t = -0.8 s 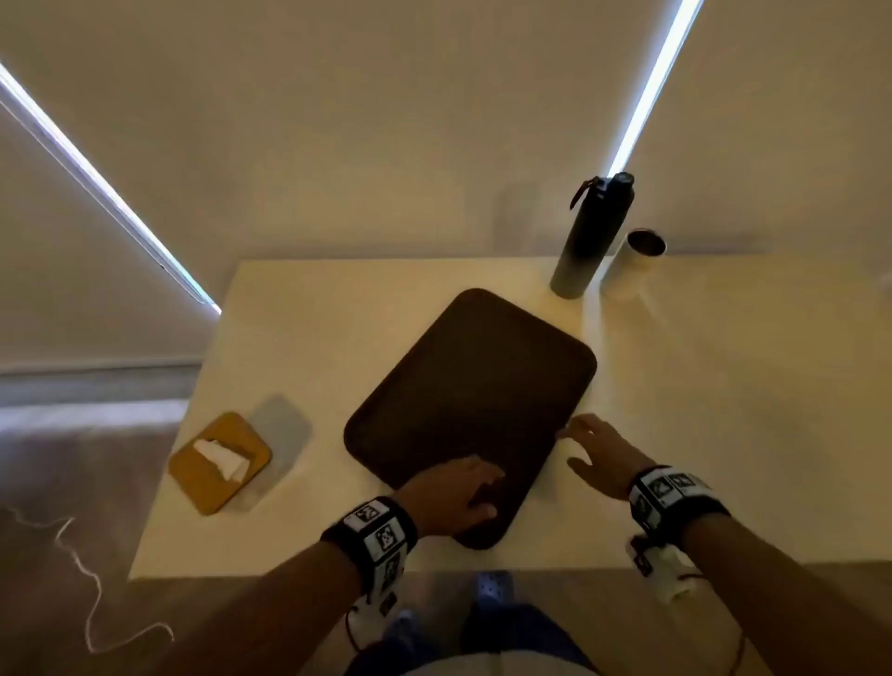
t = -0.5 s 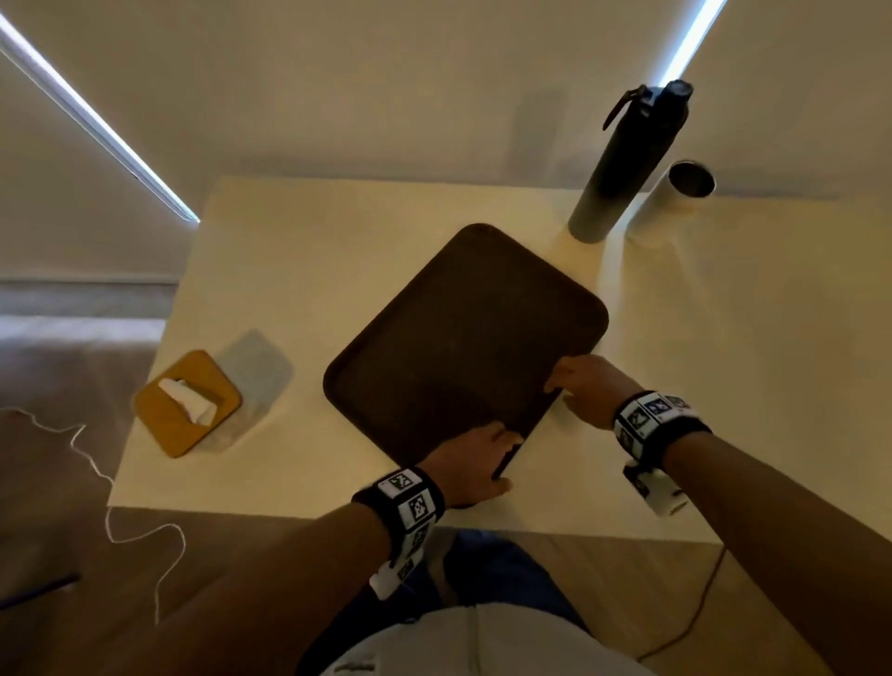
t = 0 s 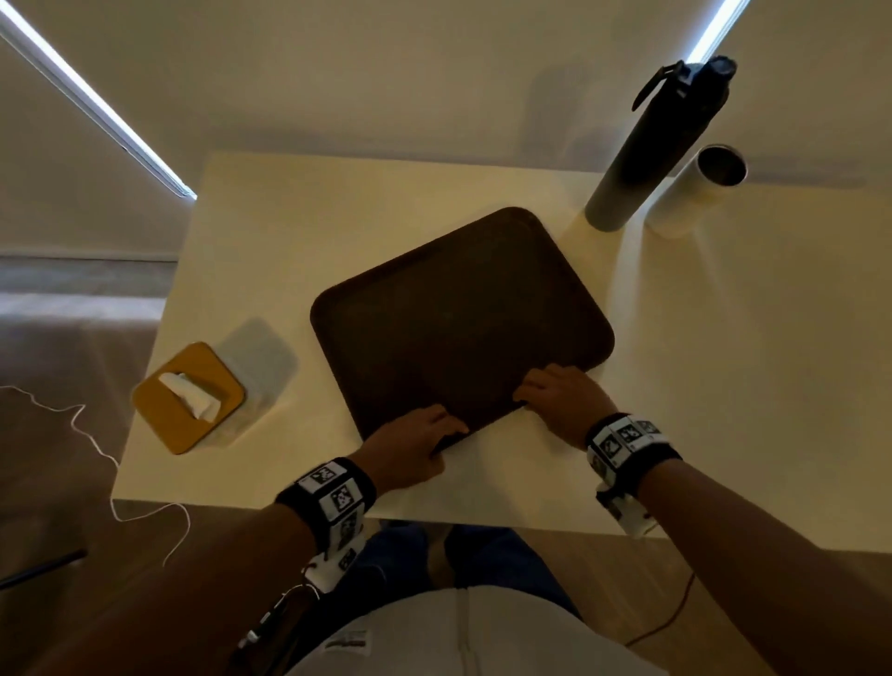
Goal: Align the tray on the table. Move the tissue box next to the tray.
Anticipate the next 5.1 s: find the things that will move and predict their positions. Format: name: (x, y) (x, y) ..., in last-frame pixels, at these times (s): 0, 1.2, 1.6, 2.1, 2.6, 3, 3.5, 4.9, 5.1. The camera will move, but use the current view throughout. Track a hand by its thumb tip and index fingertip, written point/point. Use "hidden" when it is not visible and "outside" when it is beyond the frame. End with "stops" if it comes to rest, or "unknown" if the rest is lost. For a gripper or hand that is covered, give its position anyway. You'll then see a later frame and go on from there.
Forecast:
dark brown tray: (461, 334) (448, 312) (445, 260) (447, 257) stops
tissue box with orange lid: (190, 397) (190, 397) (190, 397) (190, 397) (190, 397) (190, 397) (194, 397) (239, 173) (246, 177)
left hand: (440, 457)/(464, 426) (364, 401)/(314, 346) (359, 339)/(313, 287) (362, 334)/(317, 283) (345, 334)/(317, 297) (181, 410)/(169, 371) (134, 429)/(148, 370) (206, 201)/(210, 161) (215, 208)/(215, 165)
right hand: (541, 406)/(519, 397) (526, 403)/(576, 360) (515, 349)/(563, 312) (518, 343)/(563, 304) (503, 344)/(539, 294) (339, 408)/(333, 365) (207, 444)/(234, 365) (248, 209)/(278, 160) (253, 212)/(282, 163)

